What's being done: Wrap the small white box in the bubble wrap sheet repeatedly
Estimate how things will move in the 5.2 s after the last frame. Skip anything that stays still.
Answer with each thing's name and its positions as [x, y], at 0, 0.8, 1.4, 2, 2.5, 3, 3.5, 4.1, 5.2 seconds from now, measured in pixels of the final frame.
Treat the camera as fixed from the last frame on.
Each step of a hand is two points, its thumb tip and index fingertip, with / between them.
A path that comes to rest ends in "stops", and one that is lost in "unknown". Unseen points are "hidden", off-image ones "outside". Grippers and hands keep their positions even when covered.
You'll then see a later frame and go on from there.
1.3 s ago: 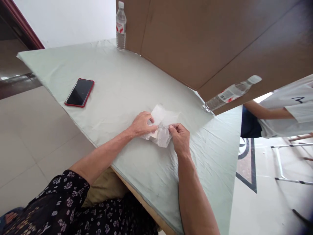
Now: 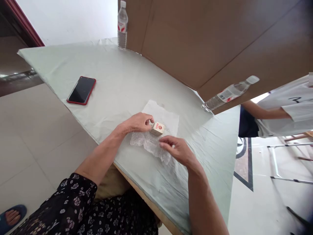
small white box with red logo: [158, 129] [193, 135] [191, 135] [193, 134] [158, 129] stops
bubble wrap sheet: [156, 129] [157, 128] [157, 128] [157, 128] [157, 128] [157, 128] [157, 127] [161, 121] [163, 122]
left hand: [148, 126]/[152, 124] [151, 136]/[158, 120] [148, 143]/[156, 121] [145, 132]/[154, 118] [145, 133]/[155, 118] [145, 129]/[153, 119] [150, 122]/[155, 120] [155, 125]/[154, 127] [156, 125]/[153, 125]
right hand: [160, 142]/[158, 143] [182, 134]/[190, 125] [154, 144]/[159, 128] [185, 133]/[194, 128] [154, 133]/[156, 120] [157, 133]/[161, 120] [161, 146]/[157, 145] [171, 125]/[169, 124] [170, 129]/[170, 129]

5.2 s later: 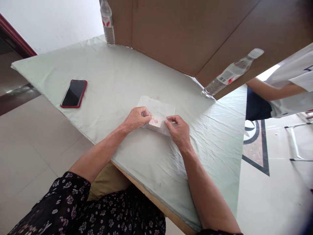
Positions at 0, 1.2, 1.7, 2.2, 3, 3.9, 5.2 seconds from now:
bubble wrap sheet: [156, 115] [156, 112] [159, 111] [164, 113] [163, 117] [157, 112] [158, 114]
left hand: [150, 118]/[147, 119] [146, 121]/[138, 119] [147, 122]/[146, 118] [150, 121]/[153, 121] [154, 125]/[154, 125] [153, 126]/[153, 127] [156, 120]/[155, 120]
right hand: [166, 121]/[167, 121] [155, 126]/[151, 124] [156, 125]/[152, 124] [160, 127]/[154, 123] [164, 126]/[172, 115] [160, 128]/[163, 113] [157, 136]/[155, 120]

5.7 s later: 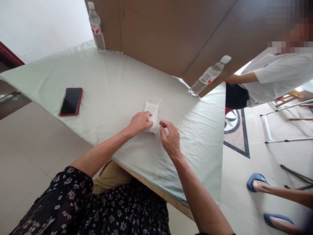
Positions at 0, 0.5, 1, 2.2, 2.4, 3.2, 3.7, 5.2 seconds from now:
bubble wrap sheet: [152, 116] [152, 116] [152, 117] [148, 131] [148, 129] [151, 116] [151, 116] [149, 119]
left hand: [150, 122]/[152, 117] [150, 122]/[154, 116] [150, 123]/[151, 124] [142, 135]/[149, 122] [142, 130]/[151, 120] [150, 119]/[147, 106] [151, 119]/[148, 104] [149, 119]/[149, 107]
right hand: [162, 128]/[158, 122] [155, 118]/[151, 117] [150, 111]/[154, 107] [152, 136]/[147, 127] [154, 132]/[147, 126] [151, 119]/[155, 109] [150, 120]/[150, 114] [154, 112]/[155, 107]

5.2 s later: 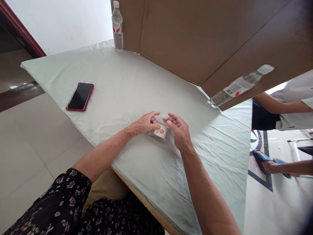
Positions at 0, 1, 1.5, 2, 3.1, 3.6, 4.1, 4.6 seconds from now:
left hand: [159, 127]/[160, 113] [158, 121]/[161, 124] [159, 118]/[161, 120] [157, 123]/[160, 115] [158, 125]/[161, 114] [157, 119]/[159, 112] [158, 120]/[160, 115] [158, 123]/[162, 116]
right hand: [167, 120]/[168, 114] [166, 132]/[163, 124] [158, 130]/[164, 116] [158, 132]/[165, 118] [157, 133]/[165, 116] [159, 132]/[162, 121] stops

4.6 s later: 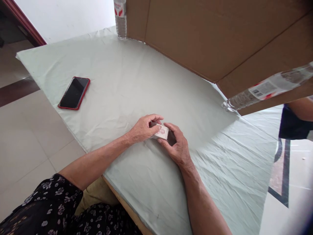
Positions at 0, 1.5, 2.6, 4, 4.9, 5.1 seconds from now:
small white box with red logo: [162, 133] [155, 137] [157, 142] [159, 148] [160, 147] [158, 143]
bubble wrap sheet: [161, 133] [157, 134] [165, 136] [172, 134] [168, 129] [167, 127]
left hand: [159, 127]/[164, 120] [155, 124]/[161, 119] [162, 140]/[167, 120] [166, 145]/[171, 125] [159, 128]/[164, 123] [159, 127]/[162, 120]
right hand: [159, 139]/[164, 123] [164, 135]/[162, 131] [182, 126]/[178, 126] [187, 123]/[184, 127] [178, 126]/[185, 119] [185, 125]/[189, 120]

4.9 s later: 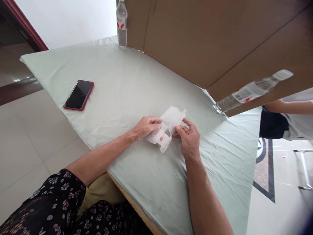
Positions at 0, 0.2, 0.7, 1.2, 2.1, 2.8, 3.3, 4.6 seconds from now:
small white box with red logo: [163, 140] [162, 136] [162, 136] [162, 136] hidden [156, 136] [195, 149] [200, 156]
bubble wrap sheet: [167, 128] [166, 126] [169, 128] [165, 126] [161, 127] [154, 140] stops
left hand: [159, 127]/[163, 123] [159, 126]/[161, 121] [159, 131]/[158, 126] [143, 120]/[143, 121] [157, 121]/[161, 115] [148, 141]/[161, 126] [152, 141]/[160, 122] [146, 140]/[153, 122]
right hand: [176, 125]/[182, 119] [181, 124]/[185, 120] [172, 130]/[178, 121] [181, 128]/[188, 119] [159, 141]/[154, 134] [162, 141]/[165, 129] [189, 150]/[197, 140] [163, 161]/[166, 142]

